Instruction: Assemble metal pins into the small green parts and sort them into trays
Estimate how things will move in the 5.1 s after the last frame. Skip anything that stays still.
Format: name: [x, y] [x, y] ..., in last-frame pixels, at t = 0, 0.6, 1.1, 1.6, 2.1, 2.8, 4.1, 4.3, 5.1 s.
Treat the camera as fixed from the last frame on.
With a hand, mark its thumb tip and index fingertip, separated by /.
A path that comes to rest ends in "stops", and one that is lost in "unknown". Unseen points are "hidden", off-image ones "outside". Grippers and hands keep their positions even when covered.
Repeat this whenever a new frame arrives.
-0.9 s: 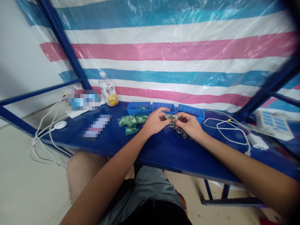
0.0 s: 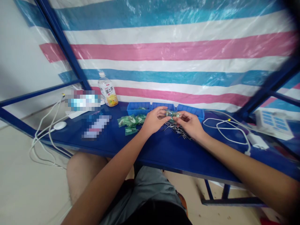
left hand: [171, 118]/[168, 109] [169, 115]/[168, 117] [170, 117]/[169, 116] [172, 118]/[173, 114] [147, 106]/[151, 100] [131, 118]/[128, 112] [170, 121]/[171, 113] [171, 121]/[170, 112] [168, 119]/[171, 115]
right hand: [174, 118]/[176, 117] [174, 118]/[177, 109] [175, 117]/[176, 117] [178, 116]/[173, 116] [173, 120]/[170, 119] [171, 122]/[169, 121] [173, 120]/[175, 117] stops

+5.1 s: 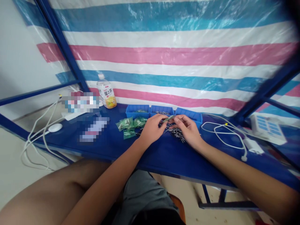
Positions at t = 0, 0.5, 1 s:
left hand: [167, 123]/[171, 119] [167, 122]/[167, 113] [167, 122]/[167, 115]
right hand: [176, 120]/[174, 121] [171, 123]/[171, 120] [172, 121]/[174, 120]

